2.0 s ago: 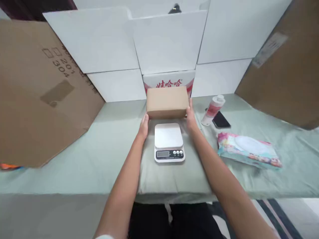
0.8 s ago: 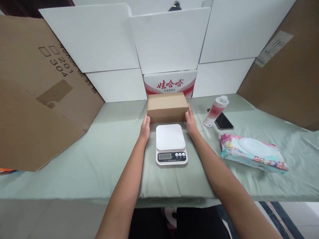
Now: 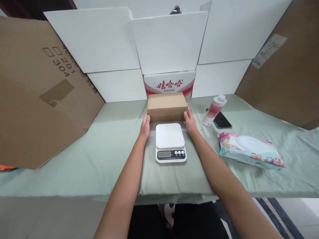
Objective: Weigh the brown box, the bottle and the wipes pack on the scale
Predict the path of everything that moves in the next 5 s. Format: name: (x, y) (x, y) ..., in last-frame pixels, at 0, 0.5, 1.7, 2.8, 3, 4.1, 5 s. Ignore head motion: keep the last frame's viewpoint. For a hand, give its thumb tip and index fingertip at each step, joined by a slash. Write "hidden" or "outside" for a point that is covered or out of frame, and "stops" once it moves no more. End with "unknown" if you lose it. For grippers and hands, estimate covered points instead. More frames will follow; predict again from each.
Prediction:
white and pink bottle: (214, 110) (214, 110) (177, 115) (171, 120) (186, 110) (210, 109) (210, 109)
colorful wet wipes pack: (251, 150) (251, 150) (251, 150) (251, 150) (251, 150) (253, 150) (169, 130)
right hand: (184, 111)/(185, 104) (183, 112)/(186, 103) (172, 122)/(175, 117) (168, 128)/(172, 123) (179, 117)/(183, 114) (289, 157)/(275, 148) (181, 123)/(179, 118)

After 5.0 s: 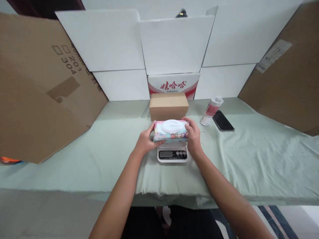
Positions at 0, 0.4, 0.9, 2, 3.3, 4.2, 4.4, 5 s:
brown cardboard box: (168, 106) (168, 106) (168, 106) (168, 106) (175, 125) (175, 126) (174, 125) (175, 122)
colorful wet wipes pack: (171, 131) (173, 130) (172, 130) (256, 154) stops
left hand: (166, 141)/(156, 120) (163, 139)/(154, 118) (166, 140)/(155, 119) (215, 142)/(203, 115) (149, 135)/(146, 136) (143, 133)/(143, 130) (143, 132)/(144, 131) (144, 132)/(150, 124)
right hand: (183, 124)/(182, 119) (191, 122)/(189, 116) (186, 127)/(184, 120) (287, 153)/(286, 143) (194, 145)/(205, 128) (194, 143)/(204, 125) (194, 142)/(203, 124) (194, 141)/(203, 122)

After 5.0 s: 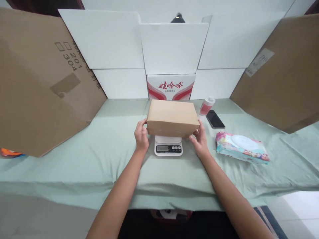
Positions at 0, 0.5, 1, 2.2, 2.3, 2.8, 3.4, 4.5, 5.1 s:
brown cardboard box: (172, 118) (167, 101) (165, 104) stops
white and pink bottle: (206, 109) (206, 109) (206, 109) (175, 116) (173, 117) (170, 120) (195, 109) (202, 110) (202, 110)
left hand: (144, 127)/(149, 121) (141, 105)/(149, 104) (146, 110)/(147, 107) (141, 110)/(144, 114) (141, 110)/(144, 114) (138, 108)/(143, 113) (131, 108)/(140, 111) (148, 110)/(152, 113) (237, 158)/(222, 125)
right hand: (189, 136)/(198, 120) (181, 110)/(187, 100) (179, 113)/(182, 103) (169, 125)/(171, 120) (168, 127)/(169, 121) (168, 131)/(171, 115) (185, 116)/(189, 113) (263, 143)/(264, 138) (260, 143)/(254, 138)

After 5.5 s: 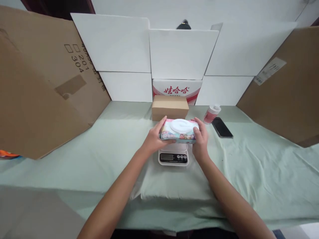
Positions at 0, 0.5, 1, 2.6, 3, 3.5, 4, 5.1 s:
brown cardboard box: (170, 108) (170, 108) (170, 108) (170, 108) (170, 108) (170, 108) (169, 108) (177, 128)
colorful wet wipes pack: (179, 130) (173, 132) (174, 133) (256, 160) stops
left hand: (176, 143)/(166, 117) (169, 143)/(161, 122) (152, 135)/(149, 115) (248, 167)/(243, 141) (178, 120)/(174, 108) (145, 112)/(144, 109) (150, 113)/(152, 110) (148, 145)/(148, 138)
right hand: (193, 127)/(193, 120) (185, 130)/(185, 122) (203, 129)/(203, 121) (269, 157)/(265, 150) (225, 136)/(226, 128) unknown

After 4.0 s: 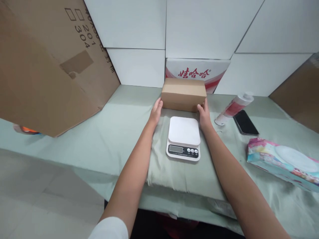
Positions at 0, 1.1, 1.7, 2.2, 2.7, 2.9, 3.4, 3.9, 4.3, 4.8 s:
brown cardboard box: (183, 95) (193, 118) (195, 118) (184, 96) stops
white and pink bottle: (233, 109) (233, 109) (233, 109) (233, 109) (233, 109) (232, 108) (196, 114) (192, 115) (220, 103) (232, 106)
left hand: (161, 99)/(163, 96) (157, 135)/(158, 127) (161, 132)/(161, 116) (162, 95)/(164, 94) (154, 97)/(158, 95) (153, 97)/(158, 95) (153, 98)/(157, 95) stops

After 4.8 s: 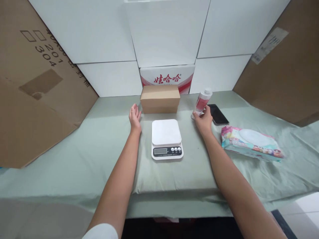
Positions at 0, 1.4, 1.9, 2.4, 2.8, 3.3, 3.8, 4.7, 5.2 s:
colorful wet wipes pack: (252, 143) (162, 126) (166, 125) (167, 126) (168, 126) (173, 127) (250, 145) (246, 144) (246, 144)
left hand: (130, 107)/(136, 103) (160, 137)/(149, 116) (160, 136)/(152, 116) (156, 140)/(147, 115) (157, 138)/(149, 116) (164, 141)/(156, 118) (239, 155)/(238, 127) (136, 103)/(136, 100) (134, 110)/(135, 101)
right hand: (193, 113)/(202, 105) (177, 118)/(180, 109) (178, 121)/(181, 111) (184, 121)/(183, 110) (176, 126)/(179, 114) (192, 126)/(188, 120) (269, 143)/(263, 137) (178, 98)/(181, 93) (181, 108)/(189, 91)

